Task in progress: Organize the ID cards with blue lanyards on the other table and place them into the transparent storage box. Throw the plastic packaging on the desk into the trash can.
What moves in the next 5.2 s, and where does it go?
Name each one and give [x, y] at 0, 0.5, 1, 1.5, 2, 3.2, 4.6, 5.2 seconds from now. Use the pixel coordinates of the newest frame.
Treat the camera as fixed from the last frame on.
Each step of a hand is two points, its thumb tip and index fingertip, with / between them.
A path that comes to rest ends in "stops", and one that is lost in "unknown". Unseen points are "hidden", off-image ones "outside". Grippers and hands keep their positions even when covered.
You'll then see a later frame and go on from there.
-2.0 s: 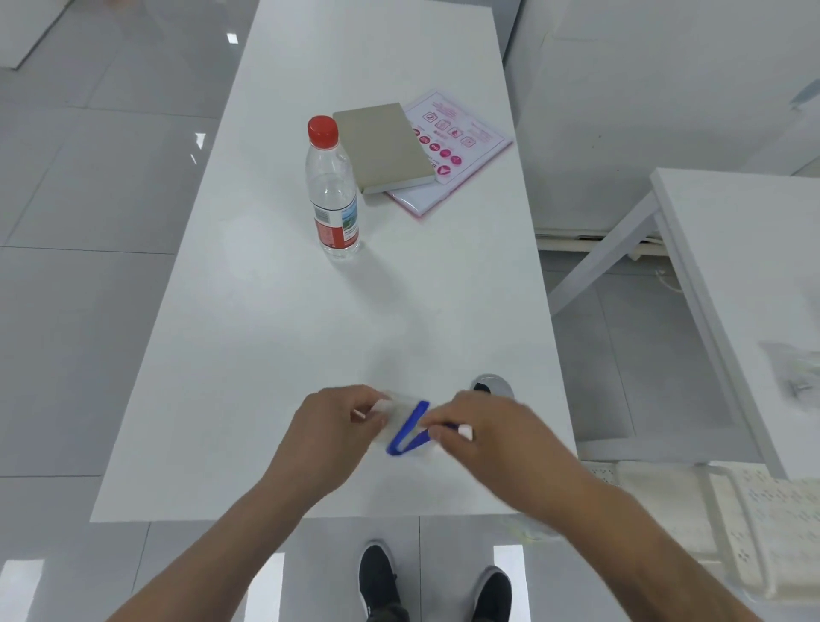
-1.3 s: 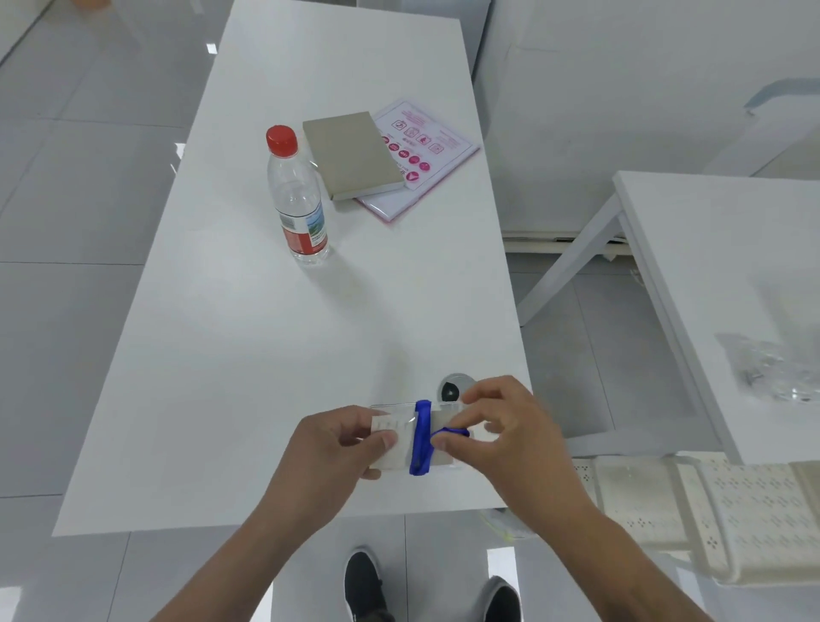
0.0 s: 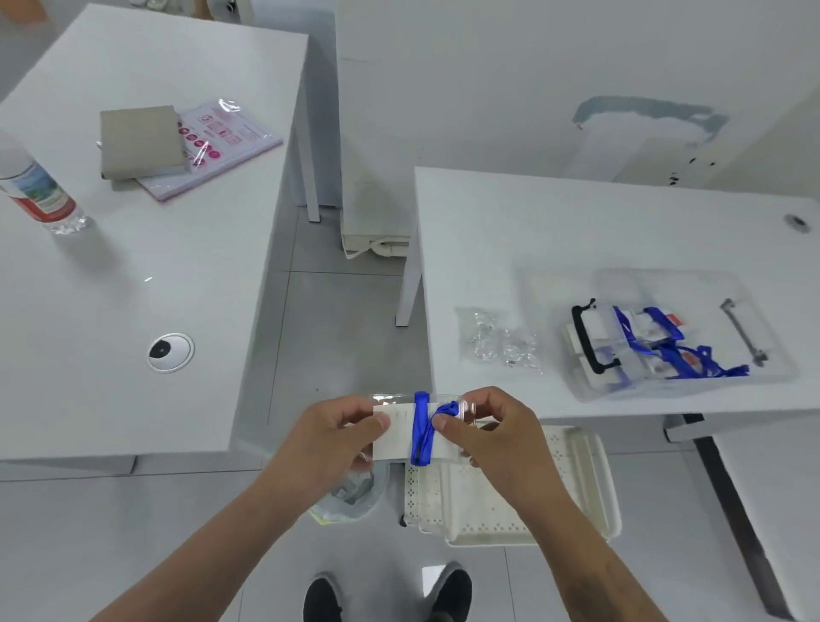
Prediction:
ID card holder with blue lanyard: [420, 430] [583, 391] [672, 337] [634, 360] [624, 362] stops
crumpled clear plastic packaging: [500, 341] [500, 341] [500, 341] [500, 341] [500, 341] [493, 340] [386, 384] [362, 430]
left hand: [381, 418]/[393, 422] [580, 376]/[590, 372] [687, 316]/[686, 301] [647, 325]/[665, 327] [665, 338]/[684, 345] [490, 331]/[476, 323] [359, 404]/[343, 371] [338, 454]/[327, 432]
right hand: [437, 417]/[454, 416] [643, 377]/[663, 375] [729, 320]/[742, 313] [670, 344]/[669, 335] [717, 323]/[715, 313] [531, 344]/[545, 335] [396, 414]/[420, 392] [361, 458]/[378, 438]

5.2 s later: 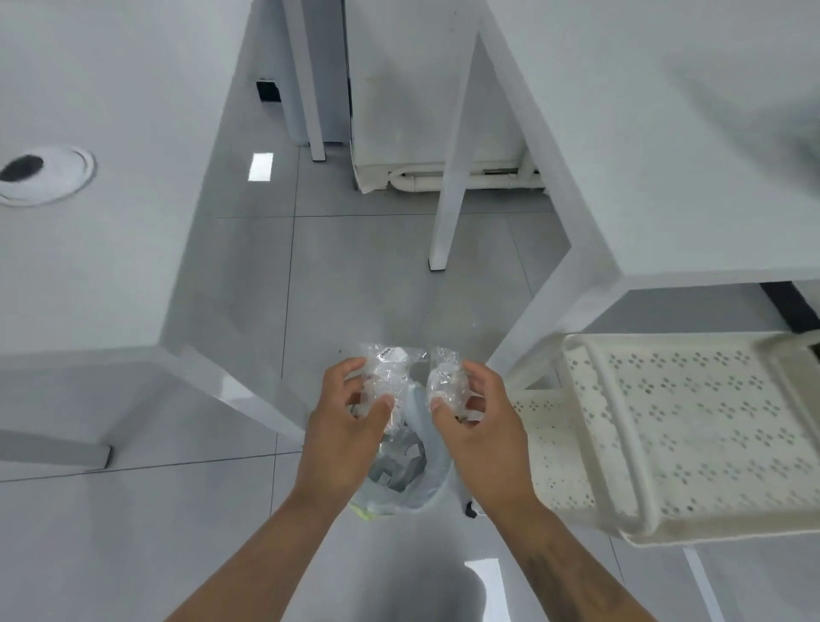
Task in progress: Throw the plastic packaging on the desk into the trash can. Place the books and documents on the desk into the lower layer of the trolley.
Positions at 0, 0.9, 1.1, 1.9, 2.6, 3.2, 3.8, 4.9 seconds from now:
crumpled clear plastic packaging: [413, 378] [401, 450] [401, 450] [401, 450] [401, 450] [401, 450] [401, 450] hidden
left hand: [390, 397]/[368, 361] [381, 443]/[360, 409] [383, 429]/[363, 399] [502, 335]/[414, 242] unknown
right hand: [432, 400]/[458, 364] [408, 450]/[425, 420] [409, 433]/[426, 403] [779, 332]/[673, 231] unknown

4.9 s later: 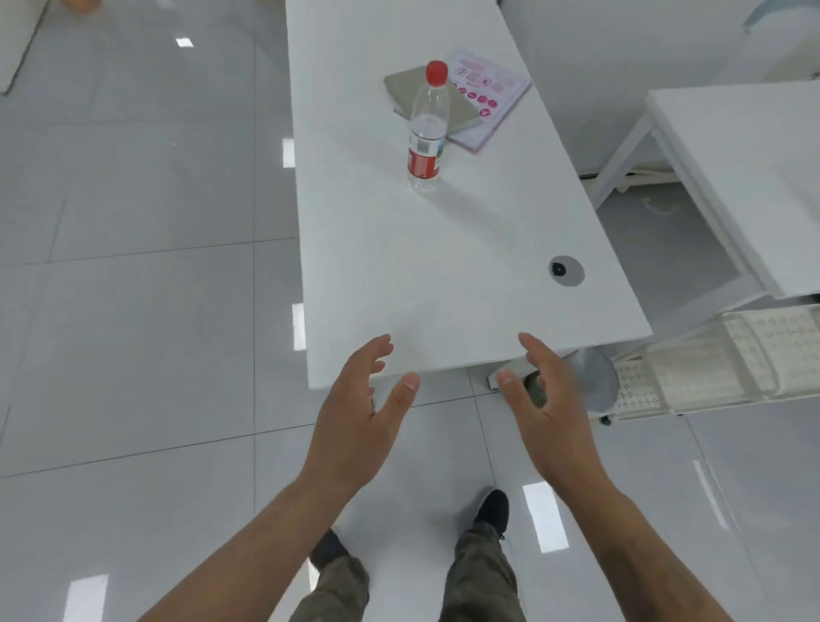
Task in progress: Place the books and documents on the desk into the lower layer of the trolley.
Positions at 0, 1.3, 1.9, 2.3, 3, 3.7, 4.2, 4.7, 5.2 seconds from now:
grey-beige notebook: [418, 97] [418, 97] [418, 97] [418, 97] [418, 97] [418, 97] [418, 97] [424, 94] [438, 100]
left hand: [412, 376]/[392, 336] [408, 279]/[425, 265] [352, 260]/[384, 247] [319, 206]/[354, 202] [328, 70]/[353, 74] [351, 23]/[370, 25] [374, 12]/[385, 20] [400, 67]/[389, 80] [428, 55]/[423, 56]
right hand: [505, 372]/[520, 332] [460, 340]/[498, 339] [345, 350]/[408, 363] [321, 260]/[376, 277] [311, 93]/[353, 125] [341, 48]/[369, 60] [387, 29]/[409, 39] [445, 65]/[463, 67] [461, 77]/[464, 86]

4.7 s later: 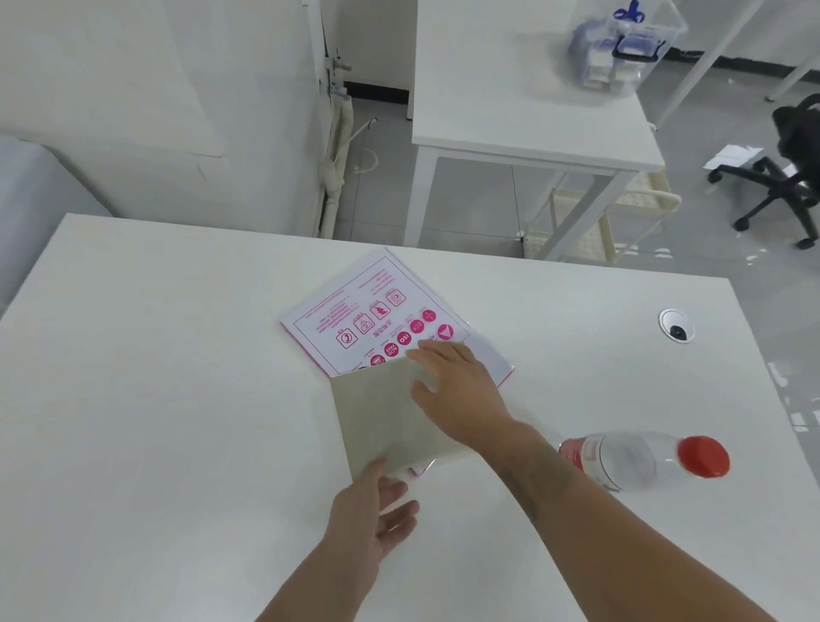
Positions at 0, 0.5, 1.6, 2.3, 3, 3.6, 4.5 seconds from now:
grey-beige notebook: [400, 415] [401, 391] [387, 431] [385, 466] [384, 441] [406, 462] [602, 589]
pink-printed documents in plastic sleeve: [391, 344] [391, 344] [412, 399] [436, 439] [431, 384] [476, 396] [693, 520]
left hand: [391, 459]/[400, 484] [352, 393]/[359, 404] [364, 390]/[346, 375] [335, 477]/[336, 436] [366, 427]/[365, 401] [387, 425]/[387, 403] [669, 603]/[615, 539]
right hand: [417, 377]/[409, 346] [411, 351]/[420, 351] [423, 398]/[456, 384] [453, 494]/[462, 468] [460, 437]/[480, 431] [526, 457]/[558, 414] outside

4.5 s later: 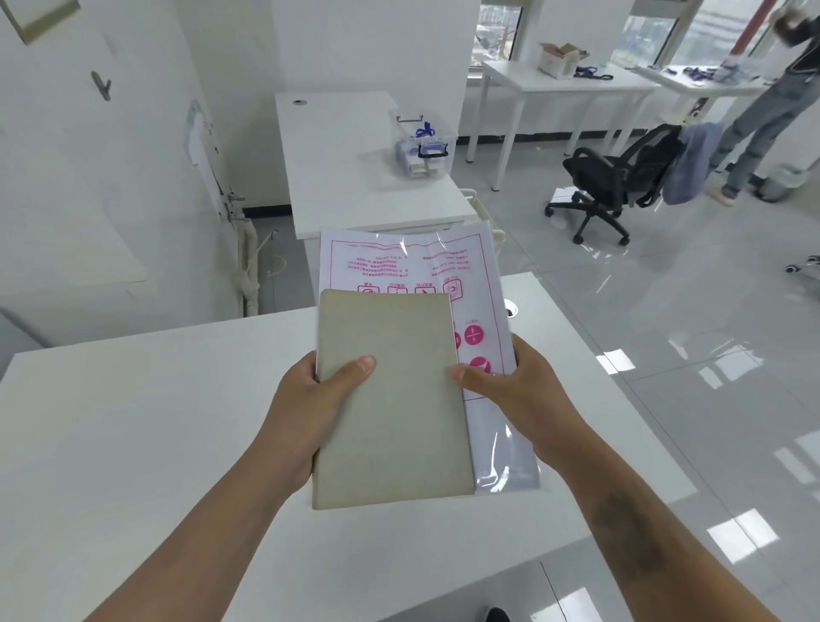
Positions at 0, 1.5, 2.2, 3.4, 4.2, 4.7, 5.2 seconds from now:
grey-beige notebook: [391, 399] [772, 346] outside [701, 181] [601, 112] [554, 96] [534, 84]
pink-printed documents in plastic sleeve: [423, 355] [784, 311] outside [709, 164] [605, 99] [555, 85] [530, 73]
left hand: [372, 357]/[367, 357] [767, 319]/[737, 319] outside/[802, 291] [697, 165]/[684, 168] [593, 102]/[589, 103] [547, 88]/[543, 90] [529, 78]/[523, 80]
right hand: [452, 365]/[466, 339] [800, 315]/[785, 300] outside [717, 170]/[712, 166] [613, 106]/[610, 104] [562, 89]/[560, 88] [535, 74]/[531, 72]

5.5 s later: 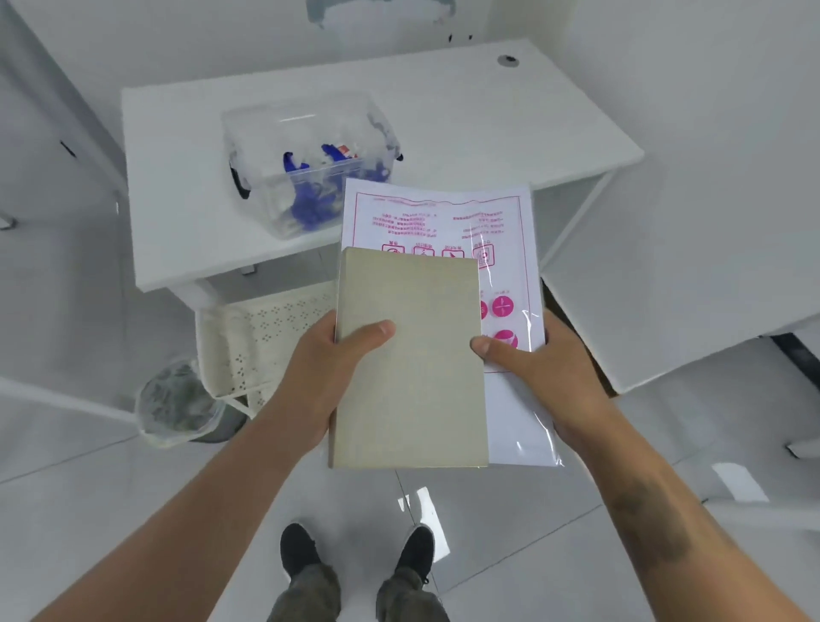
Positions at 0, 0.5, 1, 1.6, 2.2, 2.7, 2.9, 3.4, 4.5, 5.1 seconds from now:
grey-beige notebook: [409, 359] [317, 402] [294, 458] [300, 505] [312, 458] [305, 427] [307, 422] [308, 402] [310, 392] [310, 392]
pink-printed documents in plastic sleeve: [445, 319] [295, 369] [282, 442] [291, 486] [309, 456] [307, 429] [304, 425] [290, 413] [281, 408] [281, 408]
left hand: [390, 325]/[390, 314] [296, 379]/[295, 366] [276, 445]/[274, 435] [286, 493]/[285, 486] [297, 447]/[297, 442] [290, 416]/[289, 411] [292, 413]/[288, 406] [291, 408]/[294, 404] [290, 393]/[280, 380] [291, 436]/[271, 414]
right hand: [476, 341]/[490, 321] [370, 376]/[383, 357] [328, 428]/[330, 409] [331, 476]/[331, 457] [333, 433]/[335, 417] [323, 401]/[325, 383] [319, 391]/[318, 377] [306, 368]/[297, 360] [306, 376]/[307, 350] [323, 425]/[329, 392]

